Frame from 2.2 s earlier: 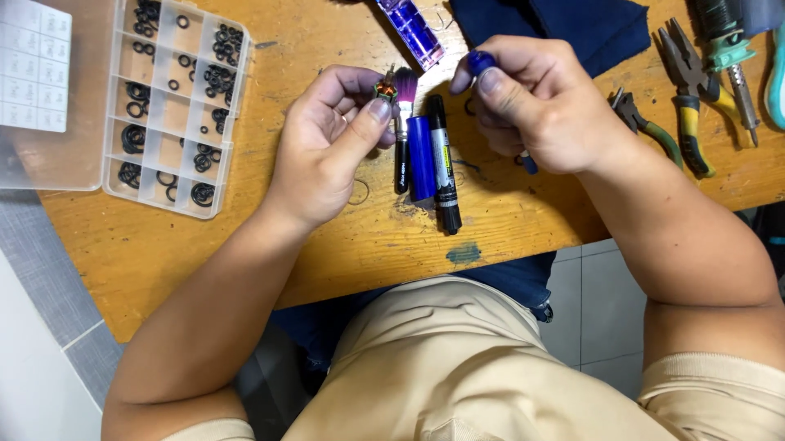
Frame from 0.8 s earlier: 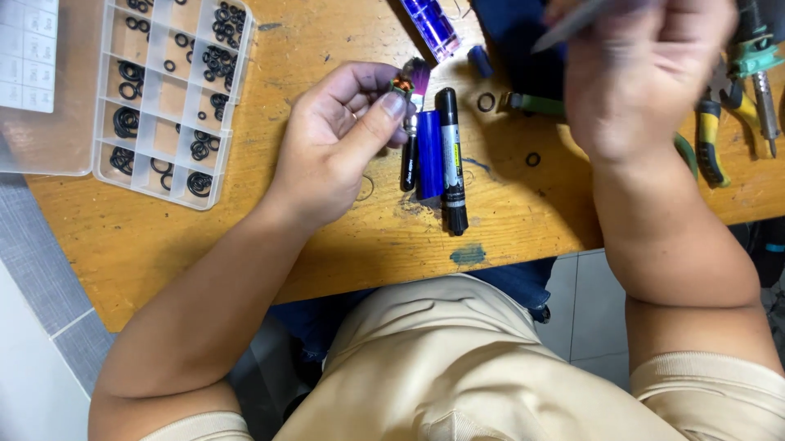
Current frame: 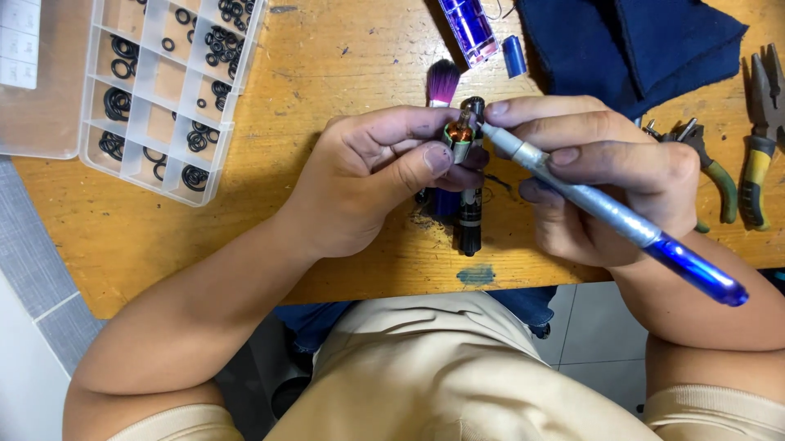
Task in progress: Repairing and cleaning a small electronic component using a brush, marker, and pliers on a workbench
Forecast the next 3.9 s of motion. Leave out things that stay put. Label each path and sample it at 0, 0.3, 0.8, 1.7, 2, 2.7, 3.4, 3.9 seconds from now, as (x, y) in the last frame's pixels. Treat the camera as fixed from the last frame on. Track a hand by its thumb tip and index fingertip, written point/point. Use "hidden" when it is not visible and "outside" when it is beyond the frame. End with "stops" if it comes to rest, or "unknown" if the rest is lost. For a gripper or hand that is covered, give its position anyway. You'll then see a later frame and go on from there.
blue and silver pen-shaped tool: (611, 211) (612, 213) (610, 211) (620, 215) (621, 217) (627, 219) (615, 219) (622, 216)
left hand: (444, 159)/(468, 124) (447, 161)/(473, 130) (447, 162)/(470, 132) (448, 162)/(474, 138) (449, 164)/(475, 142) (450, 166)/(470, 142) stops

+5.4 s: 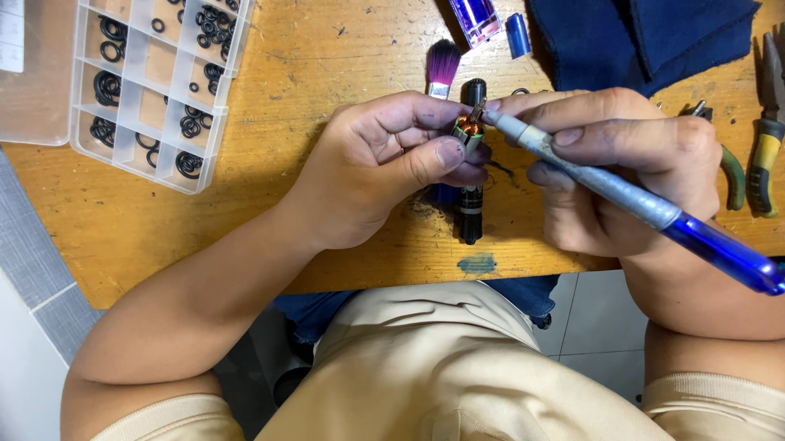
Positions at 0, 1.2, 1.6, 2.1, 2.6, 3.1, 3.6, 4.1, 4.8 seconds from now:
right hand: (544, 172)/(561, 142) (541, 169)/(552, 143) (542, 168)/(556, 138) (537, 174)/(555, 144) (537, 173)/(555, 150) (537, 176)/(556, 152) (529, 154)/(553, 149) (533, 148)/(573, 144) (541, 157)/(569, 150)

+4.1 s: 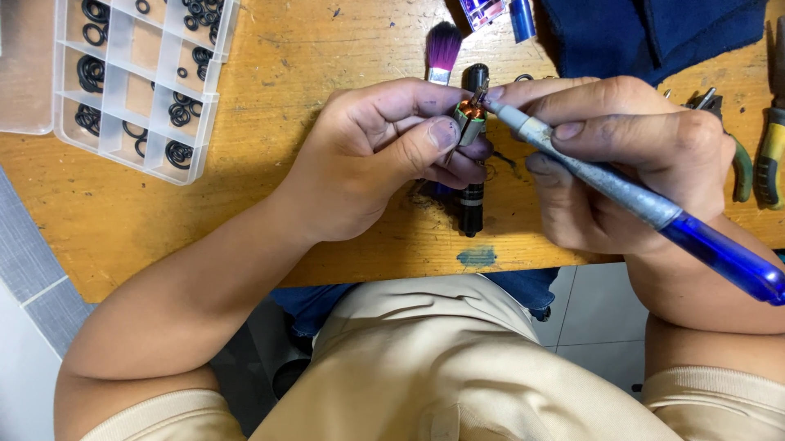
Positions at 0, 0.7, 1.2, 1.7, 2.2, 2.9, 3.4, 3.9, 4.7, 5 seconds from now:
left hand: (451, 132)/(475, 110) (453, 136)/(478, 114) (449, 131)/(475, 117) (457, 146)/(482, 129) (456, 147)/(483, 115) (458, 146)/(484, 119) (454, 147)/(484, 114) (453, 144)/(485, 121) (458, 144)/(475, 142) (460, 147)/(477, 138)
right hand: (537, 138)/(580, 133) (546, 148)/(575, 140) (539, 140)/(573, 138) (551, 153)/(583, 135) (532, 157)/(565, 140) (536, 147)/(569, 136) (538, 156)/(571, 141) (535, 153)/(565, 141) (536, 165)/(553, 143) (534, 159)/(553, 140)

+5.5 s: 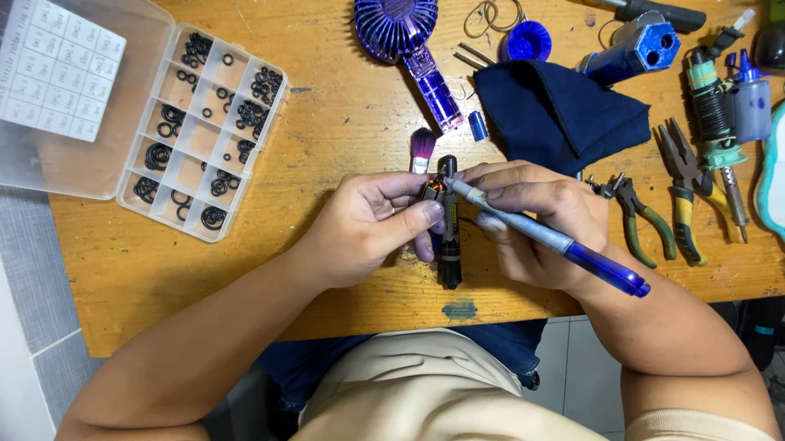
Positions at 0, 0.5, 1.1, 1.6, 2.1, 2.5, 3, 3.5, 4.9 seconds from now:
left hand: (436, 211)/(449, 205) (436, 213)/(446, 209) (436, 213)/(446, 211) (435, 214)/(447, 210) (435, 213)/(443, 215) (434, 213)/(438, 224) (439, 219)/(440, 222) (438, 218)/(437, 231) (439, 218)/(438, 230)

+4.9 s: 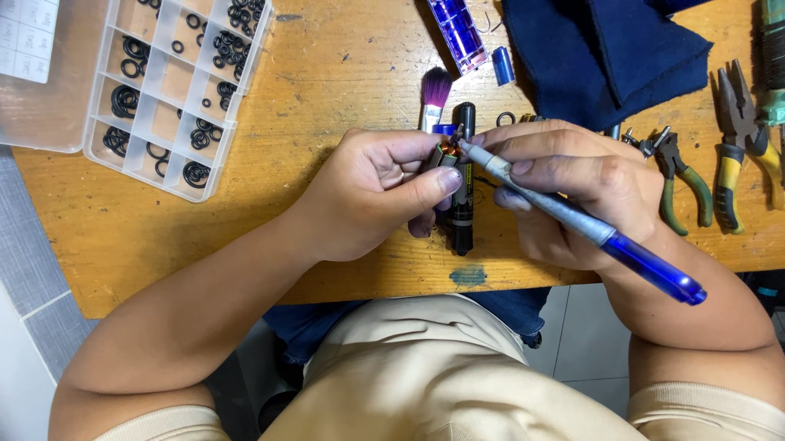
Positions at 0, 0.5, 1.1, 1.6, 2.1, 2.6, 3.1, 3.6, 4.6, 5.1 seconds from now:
blue and silver pen-shaped tool: (580, 220) (585, 223) (582, 218) (583, 219) (585, 224) (615, 217) (600, 207) (589, 212) (587, 218) (587, 218)
left hand: (455, 177)/(453, 192) (455, 178)/(457, 190) (456, 177)/(451, 193) (455, 179)/(455, 188) (456, 181)/(453, 192) (448, 171)/(469, 124) (447, 171)/(442, 145) stops
right hand: (499, 186)/(523, 176) (504, 186)/(526, 174) (505, 177)/(528, 170) (507, 182)/(529, 170) (507, 184)/(528, 173) (532, 185)/(552, 162) (524, 187)/(539, 158) (512, 183)/(523, 164) (505, 176)/(533, 167) (500, 177)/(531, 169)

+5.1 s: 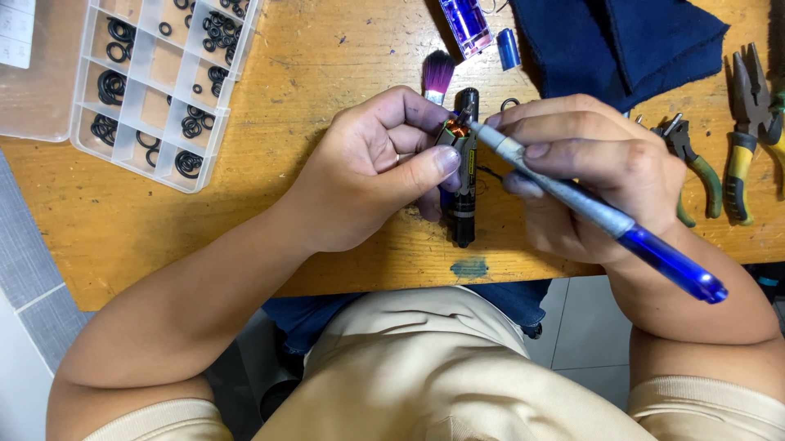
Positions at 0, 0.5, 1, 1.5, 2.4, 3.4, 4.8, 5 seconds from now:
right hand: (506, 167)/(539, 158) (510, 162)/(545, 156) (509, 163)/(542, 159) (508, 167)/(537, 158) (510, 170)/(533, 163) (517, 166)/(549, 162) (516, 172)/(547, 160) (522, 170)/(550, 156)

